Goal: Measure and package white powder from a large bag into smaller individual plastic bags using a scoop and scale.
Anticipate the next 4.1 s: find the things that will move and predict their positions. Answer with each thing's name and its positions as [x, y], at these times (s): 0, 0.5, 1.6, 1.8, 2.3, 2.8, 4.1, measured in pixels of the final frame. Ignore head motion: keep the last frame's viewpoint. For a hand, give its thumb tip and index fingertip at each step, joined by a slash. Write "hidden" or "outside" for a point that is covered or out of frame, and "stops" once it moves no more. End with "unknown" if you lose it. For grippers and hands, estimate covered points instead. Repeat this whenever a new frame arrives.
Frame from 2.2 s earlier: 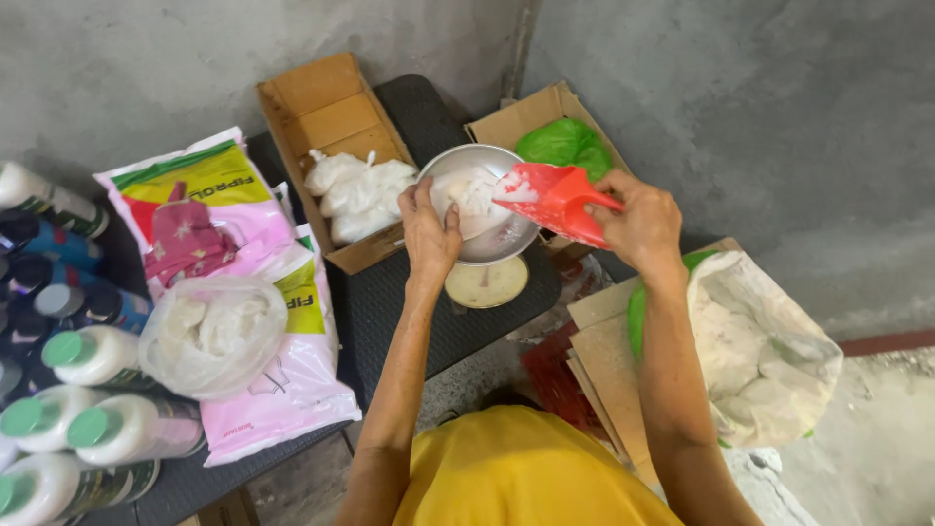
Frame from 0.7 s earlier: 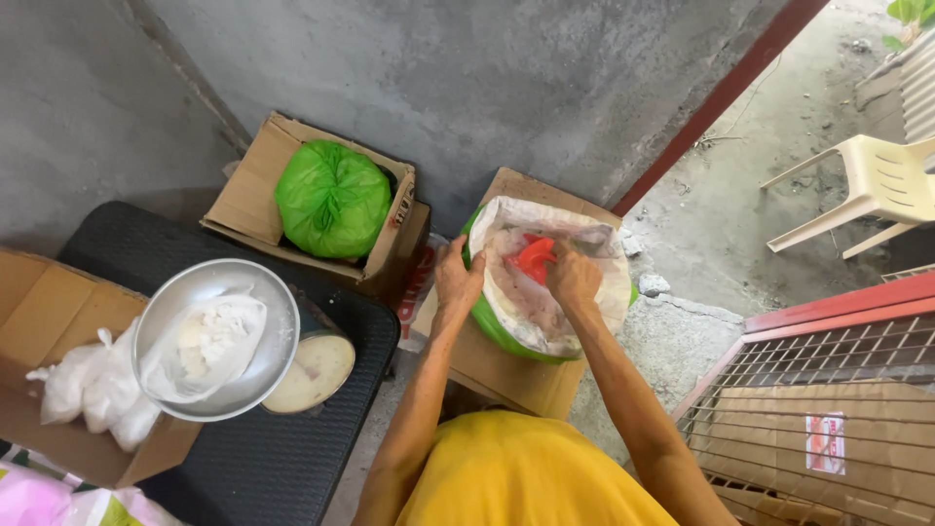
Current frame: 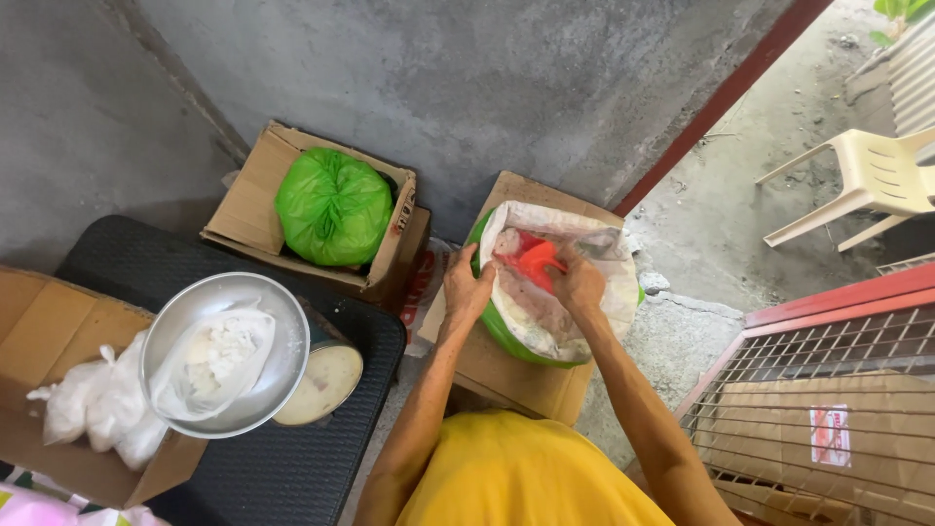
red plastic scoop: [532, 260] [530, 274] [539, 271] [558, 273] [577, 256] [497, 260] [206, 363]
small clear plastic bag of white powder: [216, 361] [216, 361] [216, 361] [216, 361] [216, 361] [216, 361] [205, 379]
left hand: [491, 265]/[474, 243] [508, 269]/[504, 250] [468, 259]/[469, 242] [481, 260]/[482, 240] [533, 291]/[528, 261] [409, 318]/[400, 297] [149, 390]/[155, 384]
right hand: [544, 267]/[557, 255] [535, 276]/[543, 267] [561, 291]/[572, 288] [582, 296]/[594, 296] [604, 276]/[617, 269] [539, 265]/[549, 247] [217, 351]/[200, 336]

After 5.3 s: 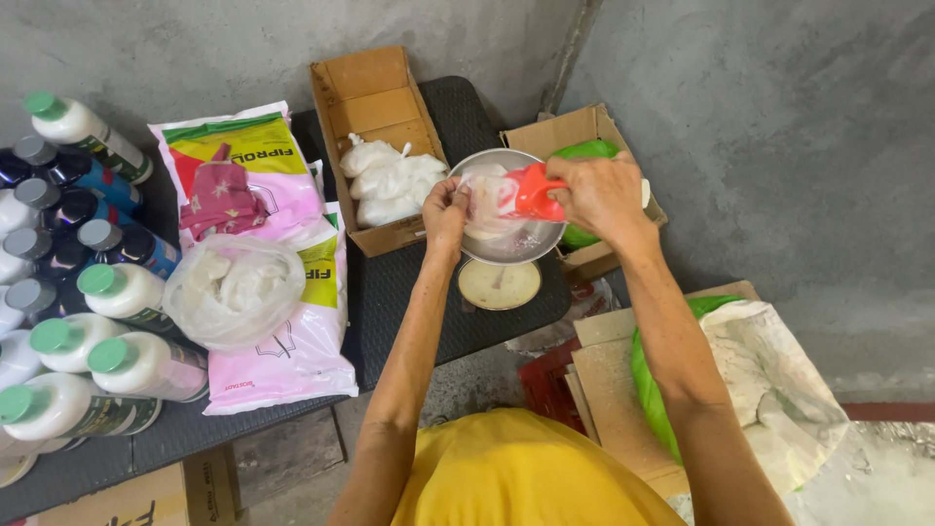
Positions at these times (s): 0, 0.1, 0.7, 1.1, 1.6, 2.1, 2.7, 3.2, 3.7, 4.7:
red plastic scoop: [532, 193] [528, 197] [767, 317] [769, 406] [757, 375] [741, 363] [719, 355] [755, 370] [723, 348] [766, 387]
left hand: [467, 188]/[470, 183] [468, 189]/[467, 181] [607, 253]/[609, 233] [701, 344]/[707, 323] [721, 343]/[719, 308] [724, 335]/[716, 302] [717, 333]/[718, 304] [716, 331]/[717, 304] [717, 333]/[720, 308] [702, 326]/[704, 301]
right hand: [549, 197]/[552, 180] [549, 202]/[552, 186] [812, 348]/[833, 347] [793, 422]/[818, 417] [771, 386]/[780, 385] [746, 378]/[758, 374] [732, 371]/[739, 368] [764, 388]/[782, 395] [730, 363]/[743, 363] [775, 419]/[788, 429]

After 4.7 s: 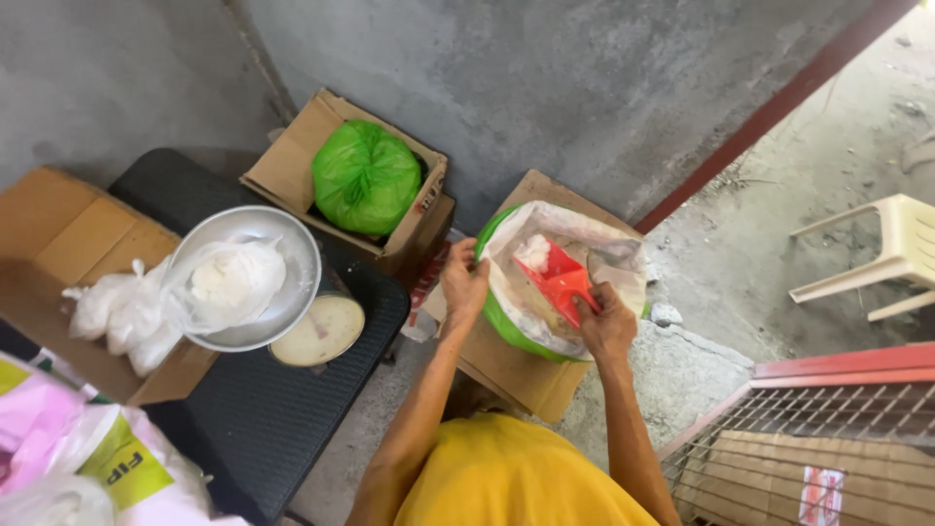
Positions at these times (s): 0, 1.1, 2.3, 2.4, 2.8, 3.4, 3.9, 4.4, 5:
red plastic scoop: [557, 278] [413, 269] [152, 309] [158, 310] [171, 292] [542, 244] [555, 266] [536, 259] [538, 257]
left hand: [485, 263]/[471, 242] [319, 326]/[298, 306] [138, 306]/[149, 298] [134, 307]/[140, 296] [137, 317]/[112, 307] [338, 277]/[327, 258] [489, 273]/[469, 246] stops
right hand: [577, 298]/[589, 299] [453, 269]/[463, 249] [171, 294]/[167, 291] [180, 289]/[175, 287] [202, 280]/[198, 266] [572, 248]/[587, 239] [579, 262]/[573, 251] [553, 264]/[554, 251] [558, 262]/[561, 254]

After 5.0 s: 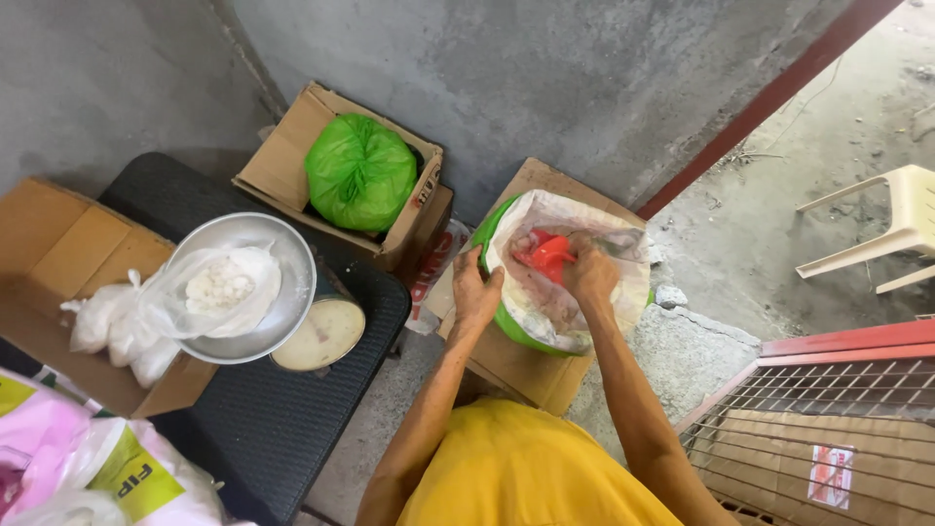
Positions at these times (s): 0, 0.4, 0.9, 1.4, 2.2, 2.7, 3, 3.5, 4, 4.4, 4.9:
red plastic scoop: [548, 256] [575, 288] [542, 272] [550, 268] [543, 258] [308, 283] [175, 321] [130, 332] [124, 326] [96, 336] [289, 286]
left hand: [500, 270]/[480, 245] [501, 272]/[482, 247] [500, 274]/[481, 249] [502, 271]/[485, 247] [469, 280]/[462, 251] [318, 330]/[306, 310] [99, 369]/[56, 371] [145, 314]/[148, 299] [151, 307]/[150, 292] [148, 310]/[142, 293] [185, 309]/[119, 297]
right hand: [568, 261]/[571, 253] [599, 286]/[599, 282] [566, 277]/[569, 271] [578, 288]/[587, 286] [596, 262]/[604, 261] [391, 245]/[394, 225] [238, 286]/[241, 267] [180, 312]/[178, 299] [182, 299]/[184, 290] [166, 295]/[157, 289] [415, 242]/[428, 233]

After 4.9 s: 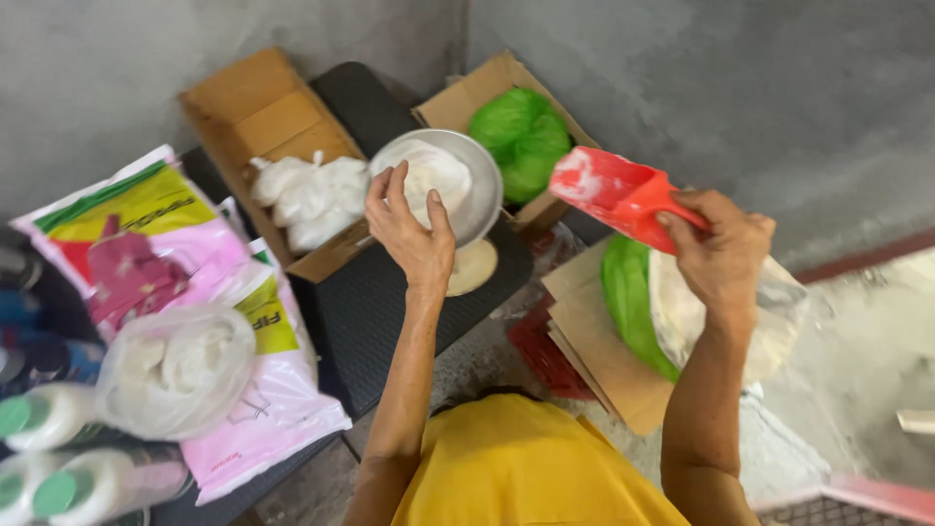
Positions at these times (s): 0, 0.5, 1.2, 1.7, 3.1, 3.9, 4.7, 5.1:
red plastic scoop: [617, 196] [710, 303] [677, 299] stops
small clear plastic bag of white powder: [434, 180] [434, 180] [434, 180] [434, 180] [403, 185] [397, 164] [395, 161] [412, 169]
left hand: [434, 196]/[401, 164] [680, 282]/[670, 274] [746, 296]/[747, 265] [606, 276]/[602, 242] [345, 158]/[354, 167] [340, 114]/[345, 117] [316, 88]/[311, 78] [395, 117]/[371, 84]
right hand: [662, 212]/[681, 208] [731, 313]/[746, 300] [784, 245]/[757, 234] [635, 257]/[645, 214] [417, 129]/[418, 126] [431, 88]/[432, 80] [429, 210]/[416, 144] [390, 167]/[387, 144]

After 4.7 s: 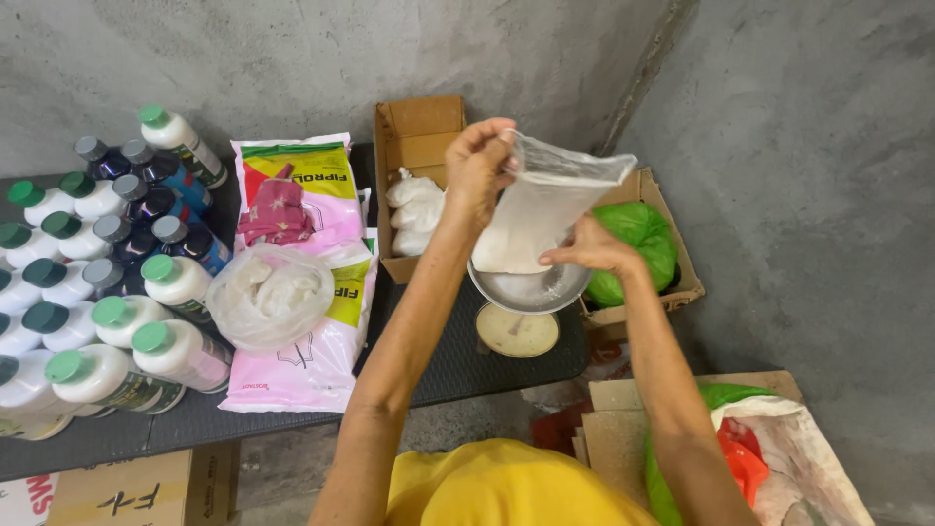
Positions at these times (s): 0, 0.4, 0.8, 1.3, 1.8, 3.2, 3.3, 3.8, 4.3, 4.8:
small clear plastic bag of white powder: [533, 212] [542, 224] [545, 223] [540, 220] [533, 230] [586, 233] [581, 265] [542, 263] [547, 234] [530, 267]
left hand: [509, 134]/[509, 126] [557, 179]/[550, 147] [505, 267]/[492, 231] [535, 281]/[505, 211] [540, 245]/[545, 247] [572, 208]/[572, 204] [582, 226]/[579, 224] [532, 241]/[538, 239] [526, 243]/[528, 243] [525, 252]/[529, 251]
right hand: [541, 263]/[554, 207] [524, 215]/[529, 197] [531, 211]/[527, 210] [521, 225]/[524, 210] [531, 188]/[534, 168] [536, 250]/[538, 269] [543, 223]/[531, 225] [579, 205]/[571, 206] [534, 255]/[538, 249] [537, 247]/[537, 243]

